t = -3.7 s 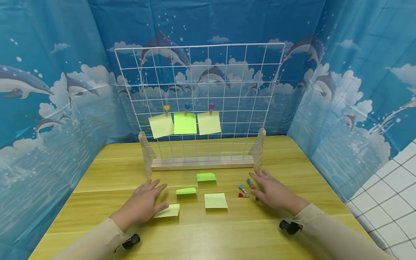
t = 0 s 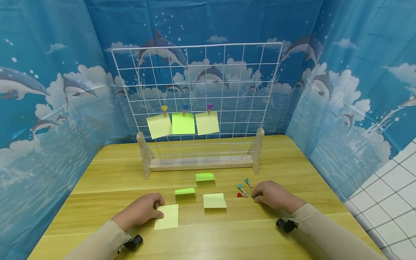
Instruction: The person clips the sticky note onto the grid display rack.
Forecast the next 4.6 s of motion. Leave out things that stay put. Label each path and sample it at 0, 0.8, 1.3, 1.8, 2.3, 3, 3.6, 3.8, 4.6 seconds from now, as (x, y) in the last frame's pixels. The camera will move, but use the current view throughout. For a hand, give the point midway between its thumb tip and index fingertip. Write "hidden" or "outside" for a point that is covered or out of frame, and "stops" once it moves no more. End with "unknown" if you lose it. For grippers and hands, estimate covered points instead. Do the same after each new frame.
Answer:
pale yellow sticky note: (166, 217) (167, 217) (167, 215) (171, 205) (182, 189) (202, 167) (216, 150) (220, 145) (230, 130)
left hand: (169, 212) (169, 209) (169, 204) (173, 194) (181, 180) (201, 157) (215, 138) (218, 131) (227, 116)
right hand: (259, 200) (260, 201) (261, 200) (263, 195) (261, 186) (261, 188) (262, 188) (263, 189) (266, 189)

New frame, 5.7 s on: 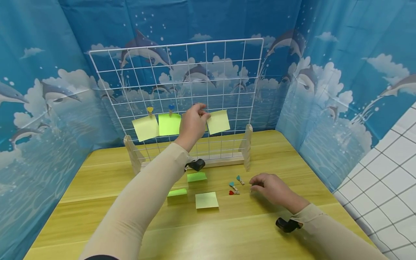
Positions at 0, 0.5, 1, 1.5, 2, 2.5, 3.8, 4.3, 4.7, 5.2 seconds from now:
dark green heart clip: (253, 185) (253, 186) (251, 186) (249, 184) (245, 158) (234, 124) (228, 108) stops
right hand: (257, 186) (256, 187) (255, 187) (254, 183) (252, 157) (242, 123) (234, 107) stops

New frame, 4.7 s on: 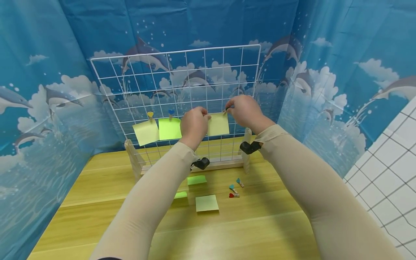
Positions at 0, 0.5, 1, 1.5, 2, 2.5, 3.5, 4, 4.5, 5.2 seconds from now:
left hand: (216, 115) (216, 115) (215, 115) (216, 115) (215, 114) (215, 113) (207, 122) (200, 131) (196, 142) (188, 156)
right hand: (233, 110) (232, 110) (232, 110) (231, 108) (230, 108) (230, 108) (230, 110) (231, 117) (232, 129) (232, 150)

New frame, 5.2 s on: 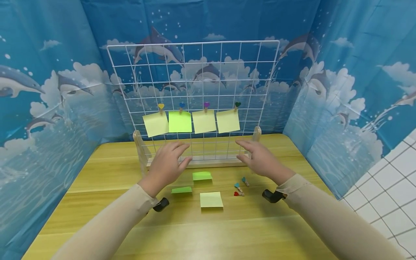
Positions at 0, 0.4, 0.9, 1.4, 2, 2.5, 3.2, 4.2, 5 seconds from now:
left hand: (198, 152) (193, 157) (190, 162) (187, 168) (185, 173) (183, 175) (183, 188) (183, 194) (182, 194)
right hand: (242, 148) (244, 154) (243, 161) (242, 167) (243, 171) (244, 173) (248, 178) (249, 182) (249, 183)

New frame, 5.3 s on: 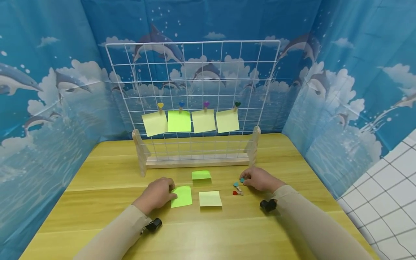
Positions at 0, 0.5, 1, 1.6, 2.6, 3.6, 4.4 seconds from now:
bright green sticky note: (181, 196) (182, 196) (181, 194) (179, 170) (181, 152) stops
left hand: (181, 193) (182, 190) (182, 186) (180, 161) (181, 142) stops

